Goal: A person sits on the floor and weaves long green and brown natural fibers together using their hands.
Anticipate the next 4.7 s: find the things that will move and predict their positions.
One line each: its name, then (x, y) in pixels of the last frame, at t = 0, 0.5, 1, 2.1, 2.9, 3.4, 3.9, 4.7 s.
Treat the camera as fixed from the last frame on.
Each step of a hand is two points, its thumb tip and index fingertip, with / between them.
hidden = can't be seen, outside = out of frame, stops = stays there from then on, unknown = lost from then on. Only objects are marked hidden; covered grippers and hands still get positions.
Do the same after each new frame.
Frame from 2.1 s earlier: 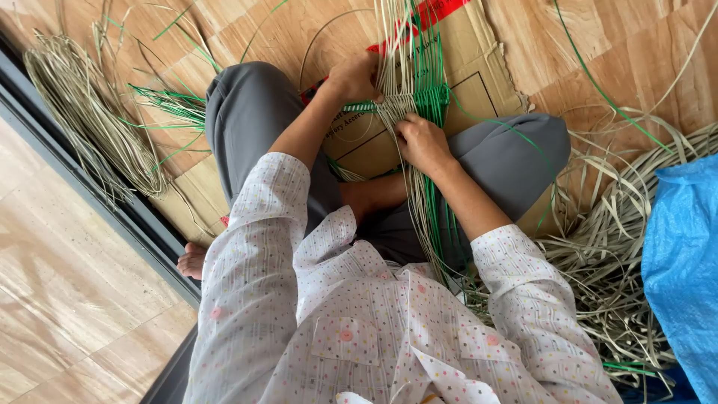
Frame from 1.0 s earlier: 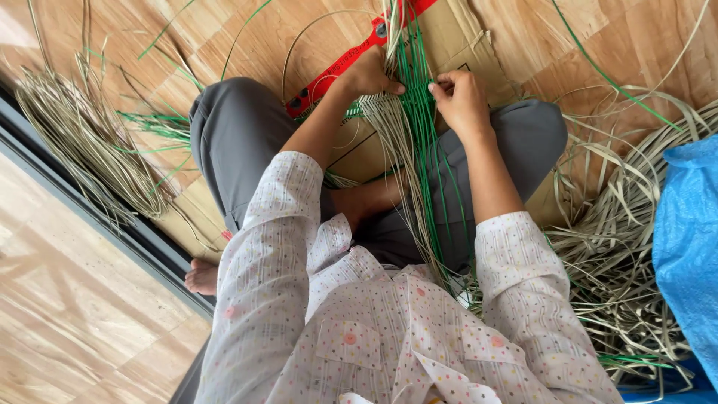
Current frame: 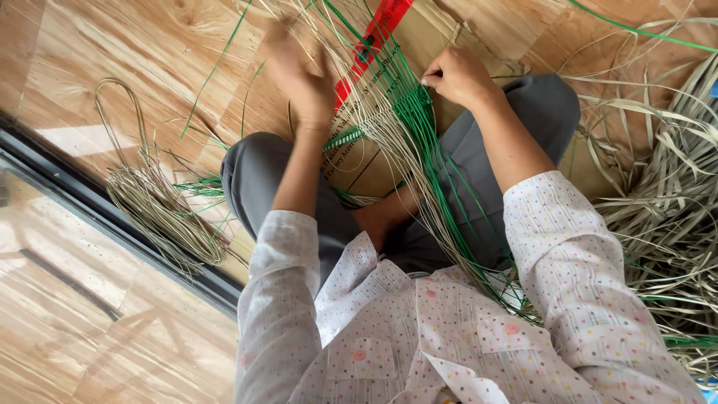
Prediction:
green and tan woven fiber piece: (398, 112) (403, 120) (406, 117) (404, 120) (401, 122) (401, 123) (401, 127) (401, 129)
left hand: (317, 41)/(286, 20) (410, 76)/(410, 76) (405, 90)/(415, 79) (409, 83)/(412, 87) (415, 89)/(418, 83) (409, 87)/(411, 90) (405, 94)/(412, 93) (411, 94)/(405, 91)
right hand: (423, 81)/(423, 83) (422, 74)/(430, 73) (419, 72)/(427, 76) (416, 71)/(421, 79) (417, 71)/(415, 78) (423, 84)/(422, 81) (416, 97)/(418, 89) (417, 92)/(418, 91)

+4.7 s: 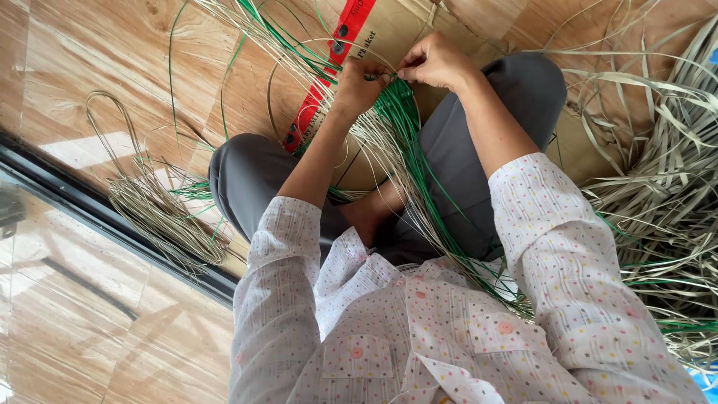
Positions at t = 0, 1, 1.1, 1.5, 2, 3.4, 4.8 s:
left hand: (392, 77)/(387, 74) (390, 75)/(388, 74) (389, 75)/(387, 73) (386, 76)/(384, 72) (383, 86)/(387, 83) (382, 67)/(384, 53) (392, 78)/(397, 83)
right hand: (397, 75)/(399, 73) (414, 72)/(400, 74) (414, 73)/(400, 75) (414, 72)/(401, 76) (395, 77)/(401, 75) (404, 60)/(407, 75) (402, 75)/(399, 73)

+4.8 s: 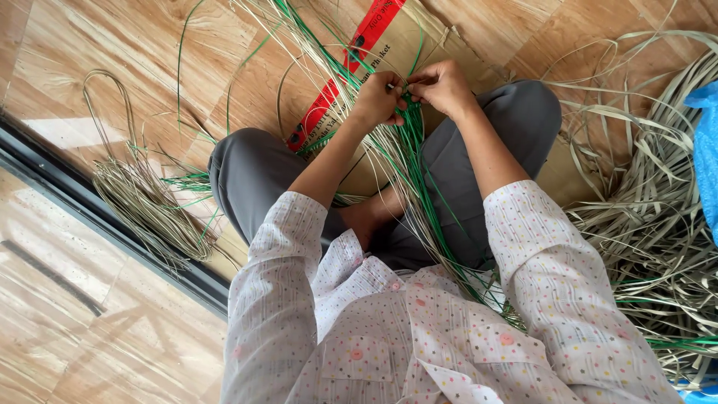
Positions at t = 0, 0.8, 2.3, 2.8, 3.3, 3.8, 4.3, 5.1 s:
green and tan woven fiber piece: (398, 126) (388, 113) (393, 115) (394, 116) (393, 116) (394, 114) (392, 119) (397, 111)
left hand: (398, 87)/(403, 92) outside/(165, 3) (400, 85)/(395, 88) (399, 84)/(393, 91) (400, 84)/(393, 89) (400, 84)/(390, 89) (400, 84)/(398, 91) (389, 69)/(389, 54)
right hand: (408, 86)/(405, 84) (406, 71)/(408, 80) (411, 79)/(414, 83) (408, 77)/(415, 81) (409, 77)/(415, 80) (408, 75)/(413, 78) (402, 88)/(405, 78) (406, 59)/(430, 72)

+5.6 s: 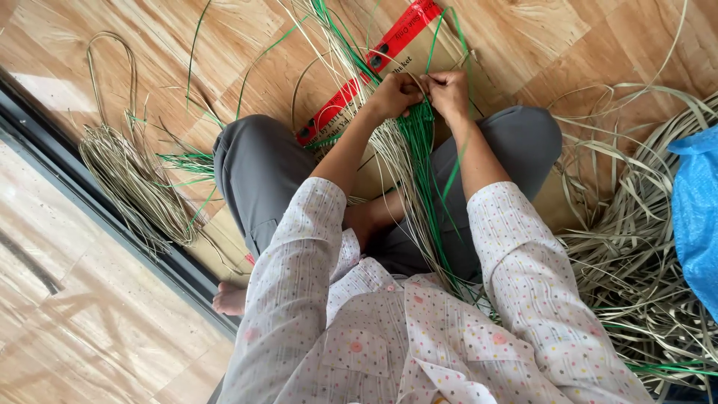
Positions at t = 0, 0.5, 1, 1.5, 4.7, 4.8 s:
left hand: (422, 96)/(423, 95) (413, 90)/(410, 93) (410, 93)/(409, 98) (411, 95)/(412, 94) (266, 157)/(257, 153) (263, 158)/(257, 155)
right hand: (421, 75)/(425, 91) (430, 94)/(430, 104) (427, 93)/(425, 95) (427, 97)/(424, 88) (371, 107)/(370, 109) (374, 107)/(376, 108)

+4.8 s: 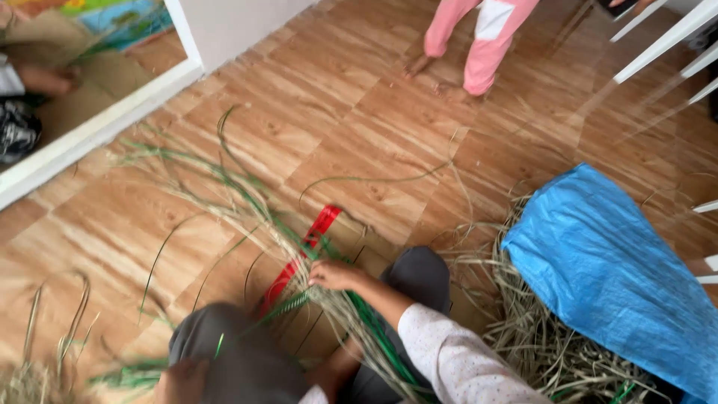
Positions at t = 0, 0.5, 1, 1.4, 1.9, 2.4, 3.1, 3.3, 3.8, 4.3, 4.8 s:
green and tan woven fiber piece: (334, 294) (333, 284) (334, 279) (328, 276) (329, 279) (325, 278) (333, 282) (334, 274) (332, 279) (332, 280) (340, 280)
left hand: (207, 361)/(198, 363) (174, 313)/(137, 301) (300, 290)/(302, 294) (297, 282)/(293, 282) (294, 286)/(299, 282) (297, 284)/(301, 286) (293, 303)/(293, 297) (290, 300)/(294, 299) (299, 304)/(299, 303) (296, 305)/(298, 302) (296, 312)/(293, 315)
right hand: (308, 284)/(309, 285) (312, 276)/(311, 275) (306, 281)/(302, 280) (311, 280)/(306, 279) (304, 279)/(301, 282) (300, 283)/(301, 287) (315, 265)/(309, 265) (315, 268)/(310, 269) (309, 285)/(315, 286) (314, 282)/(312, 284) (338, 259)/(334, 260)

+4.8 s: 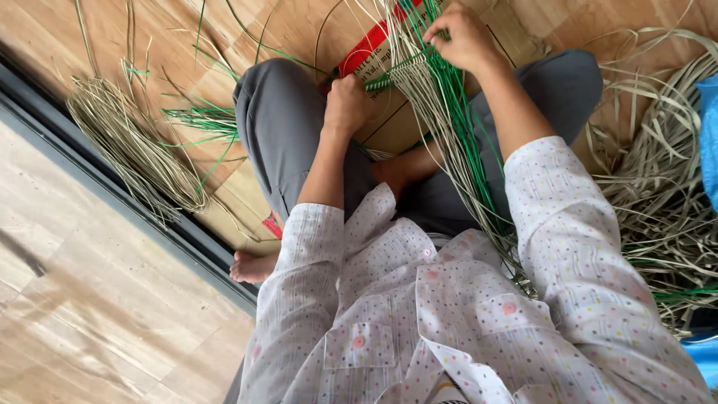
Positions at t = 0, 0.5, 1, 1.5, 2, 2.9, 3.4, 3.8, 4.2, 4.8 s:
green and tan woven fiber piece: (426, 73) (423, 78) (421, 73) (420, 74) (420, 75) (404, 69) (412, 74) stops
left hand: (361, 101)/(356, 104) (354, 92)/(357, 94) (382, 74)/(379, 74) (375, 77)/(377, 76) (366, 81)/(367, 74) (170, 121)/(184, 121) (210, 155)/(193, 143) (351, 47)/(353, 44) (385, 53)/(388, 52) (386, 61)/(391, 62)
right hand: (431, 39)/(425, 39) (414, 62)/(418, 59) (408, 68)/(412, 61) (387, 70)/(392, 63) (386, 85)/(379, 76) (368, 86)/(366, 77) (390, 52)/(392, 44) (439, 32)/(435, 33) (443, 42)/(439, 43) (439, 52)/(440, 49)

